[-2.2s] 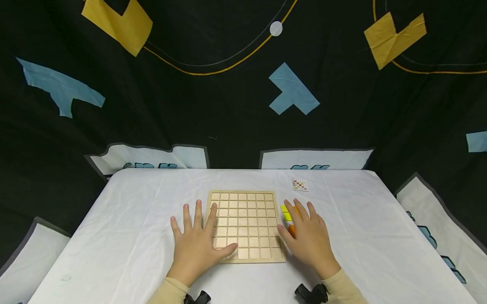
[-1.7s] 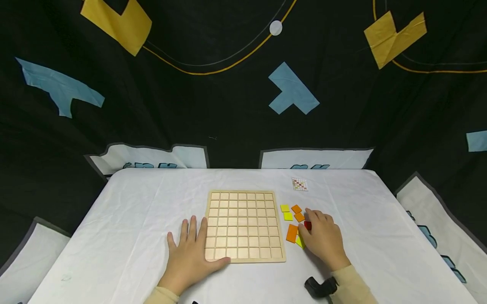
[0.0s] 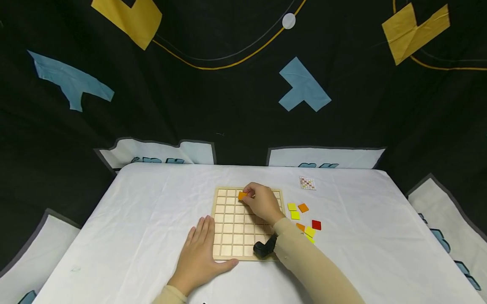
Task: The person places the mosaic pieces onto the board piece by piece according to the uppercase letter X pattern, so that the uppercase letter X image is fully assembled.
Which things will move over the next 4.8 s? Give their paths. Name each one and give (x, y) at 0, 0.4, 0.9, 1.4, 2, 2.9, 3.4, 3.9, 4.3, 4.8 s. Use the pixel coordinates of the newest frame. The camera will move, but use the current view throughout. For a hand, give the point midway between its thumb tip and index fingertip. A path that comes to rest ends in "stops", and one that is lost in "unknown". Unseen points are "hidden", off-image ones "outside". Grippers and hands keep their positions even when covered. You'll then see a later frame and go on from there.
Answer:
orange square tile: (243, 196) (232, 199) stops
orange square tile: (303, 208) (303, 208) (303, 208) (303, 208) (302, 207) (283, 202) (246, 206) (238, 210) stops
right hand: (237, 196) (227, 197) (228, 200) (260, 202) (299, 207) (277, 200) (241, 205) (233, 208) (245, 212) (298, 213)

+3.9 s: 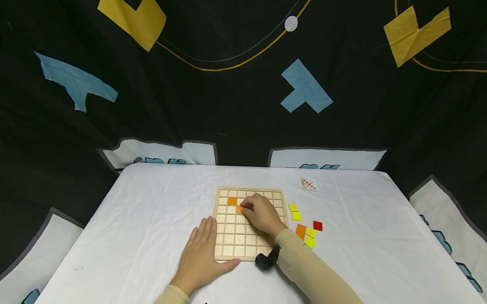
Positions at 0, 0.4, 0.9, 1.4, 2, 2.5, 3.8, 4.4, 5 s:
red square tile: (317, 225) (317, 225) (318, 225) (318, 224) (281, 216) (252, 216) stops
orange square tile: (301, 228) (301, 228) (301, 228) (301, 228) (301, 228) (301, 228) (301, 229) (296, 227) (261, 227)
right hand: (235, 208) (246, 212) (300, 214) (309, 225) (273, 217) (244, 216) (297, 226) (291, 225) (257, 225)

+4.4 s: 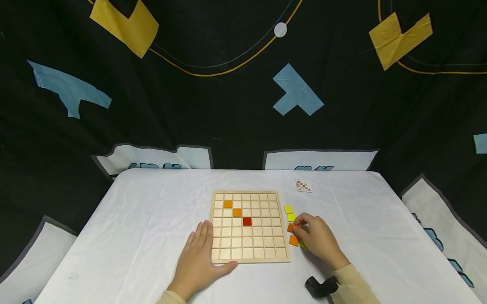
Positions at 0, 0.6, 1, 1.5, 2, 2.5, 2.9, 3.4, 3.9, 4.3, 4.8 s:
orange square tile: (291, 228) (256, 229) stops
orange square tile: (294, 241) (293, 240) (293, 240) (293, 240) (289, 234) (268, 237) (268, 240) stops
yellow square tile: (288, 209) (288, 209) (288, 209) (288, 209) (288, 209) (288, 209) (288, 209) (288, 209) (287, 207) (282, 200) (264, 203)
right hand: (286, 226) (253, 227) (252, 232) (282, 236) (281, 234) (263, 236) (263, 240) (277, 217) (284, 210) (278, 200) (259, 202)

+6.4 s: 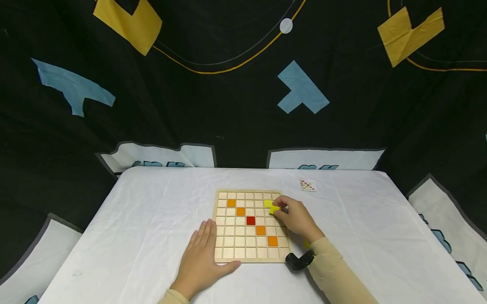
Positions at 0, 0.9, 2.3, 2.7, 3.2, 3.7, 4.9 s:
yellow square tile: (274, 209) (258, 211) stops
yellow square tile: (311, 233) (311, 233) (302, 227) (266, 223) (241, 227) stops
right hand: (268, 209) (253, 212) (294, 226) (260, 222) (235, 226) (236, 231) (300, 241)

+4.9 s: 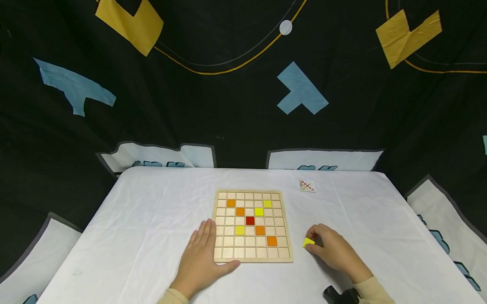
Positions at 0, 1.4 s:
yellow square tile: (308, 242) (236, 236)
right hand: (299, 241) (231, 233)

